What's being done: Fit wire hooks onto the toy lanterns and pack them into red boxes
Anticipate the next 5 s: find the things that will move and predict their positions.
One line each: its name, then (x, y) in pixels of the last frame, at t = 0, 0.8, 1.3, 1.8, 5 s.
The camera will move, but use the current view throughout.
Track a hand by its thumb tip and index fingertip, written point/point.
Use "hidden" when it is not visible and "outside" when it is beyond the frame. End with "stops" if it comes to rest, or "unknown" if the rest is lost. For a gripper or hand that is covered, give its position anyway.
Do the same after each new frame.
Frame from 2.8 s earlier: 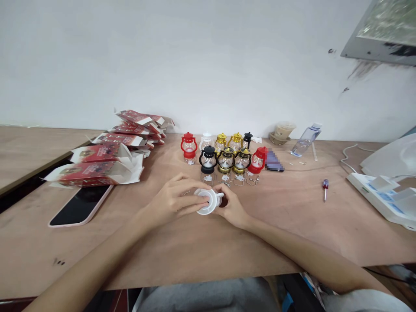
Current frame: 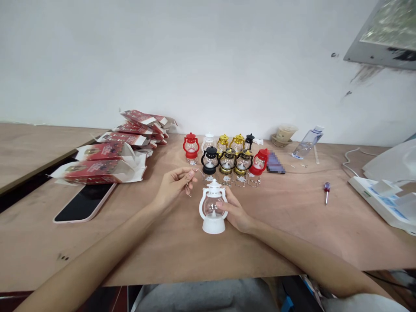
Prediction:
wire hook: (190, 185) (194, 193) (193, 195) hidden hidden
red cardboard box: (104, 152) (104, 152) (104, 152) (104, 152) (190, 120)
left hand: (198, 172)/(197, 173) (202, 179)/(203, 181) (204, 178)/(202, 183) unknown
right hand: (217, 204)/(214, 193) (217, 203)/(211, 198) (219, 205)/(213, 202) (215, 202)/(209, 199) (198, 135)/(195, 124)

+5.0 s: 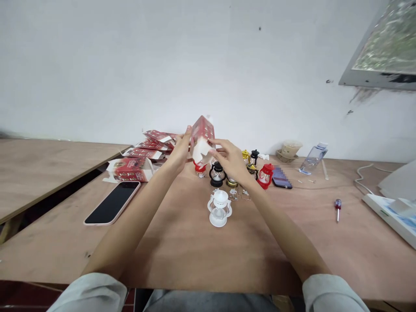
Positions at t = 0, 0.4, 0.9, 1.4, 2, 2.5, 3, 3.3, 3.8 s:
red cardboard box: (202, 139) (213, 129) (212, 135) (217, 141) (216, 130) (226, 139) (225, 139) (223, 147) (220, 145)
left hand: (192, 126)/(197, 135) (207, 148)/(211, 123) (206, 139)/(211, 126) (211, 144)/(213, 131) (206, 140)/(200, 129) (220, 149)/(216, 153) (219, 160)/(218, 126) (218, 162)/(225, 138) (215, 162)/(220, 140)
right hand: (209, 151)/(206, 142) (227, 142)/(227, 125) (223, 145)/(222, 125) (234, 138)/(229, 126) (236, 152)/(229, 124) (238, 138)/(234, 132) (235, 144)/(236, 113) (230, 147)/(227, 127) (246, 134)/(230, 128)

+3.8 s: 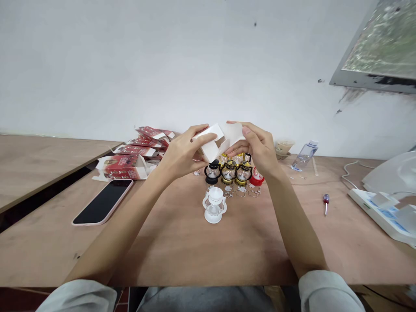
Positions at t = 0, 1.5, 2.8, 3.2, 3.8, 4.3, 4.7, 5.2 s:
red cardboard box: (215, 142) (215, 147) (221, 152) stops
left hand: (210, 159)/(215, 136) (211, 164)/(225, 148) (216, 172)/(221, 152) (214, 172)/(218, 154) (216, 175)/(214, 160) (216, 174)/(213, 159) (223, 164)/(220, 137) (224, 163)/(224, 142)
right hand: (242, 130)/(225, 124) (232, 139)/(223, 128) (233, 149)/(232, 138) (231, 151)/(230, 141) stops

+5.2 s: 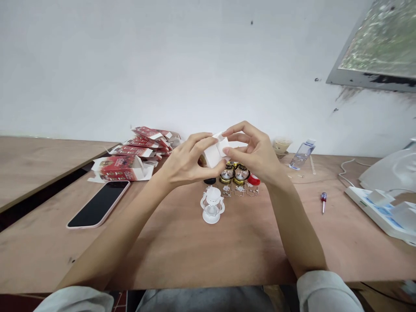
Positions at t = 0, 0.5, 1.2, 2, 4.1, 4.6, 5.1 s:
red cardboard box: (216, 151) (216, 156) (206, 138) (229, 186) (195, 196) (193, 195) (188, 197)
left hand: (220, 164)/(221, 142) (219, 173)/(217, 150) (204, 139)/(195, 132) (220, 165)/(217, 160) (197, 172)/(206, 162) (182, 185)/(199, 163) (186, 182)/(204, 177)
right hand: (225, 151)/(226, 138) (220, 161)/(219, 136) (209, 156)/(202, 164) (219, 152)/(219, 149) unknown

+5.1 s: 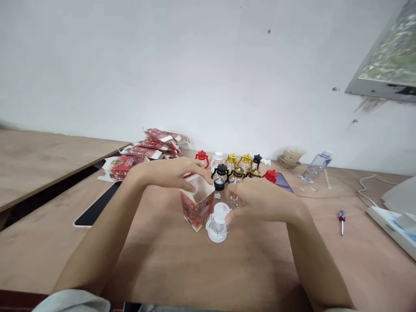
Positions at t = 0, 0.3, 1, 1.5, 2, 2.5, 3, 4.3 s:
white toy lantern: (219, 223) (217, 223) (217, 189) (218, 175) (218, 179) (212, 190) (212, 194) (218, 198)
red cardboard box: (197, 205) (196, 206) (197, 214) (202, 207) (208, 210) (211, 209) (211, 210) (217, 208)
left hand: (195, 188)/(214, 185) (195, 183)/(212, 181) (211, 187)/(222, 183) (205, 181)/(221, 167) (202, 187)/(221, 156) (206, 203)/(223, 165) (211, 197)/(225, 162) (214, 195)/(226, 178)
right hand: (223, 215)/(235, 206) (224, 233)/(217, 214) (223, 201)/(223, 177) (218, 178)/(224, 159) (216, 187)/(216, 165) (216, 195)/(210, 176) (219, 198)/(213, 196) (228, 193)/(213, 181)

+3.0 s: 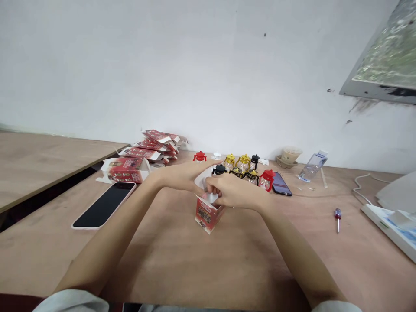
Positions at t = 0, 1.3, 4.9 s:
red cardboard box: (209, 210) (215, 208) (207, 142)
left hand: (209, 197)/(222, 163) (212, 195)/(224, 178) (250, 264)/(252, 258)
right hand: (218, 199)/(211, 196) (226, 193)/(211, 181) (212, 162)/(211, 155)

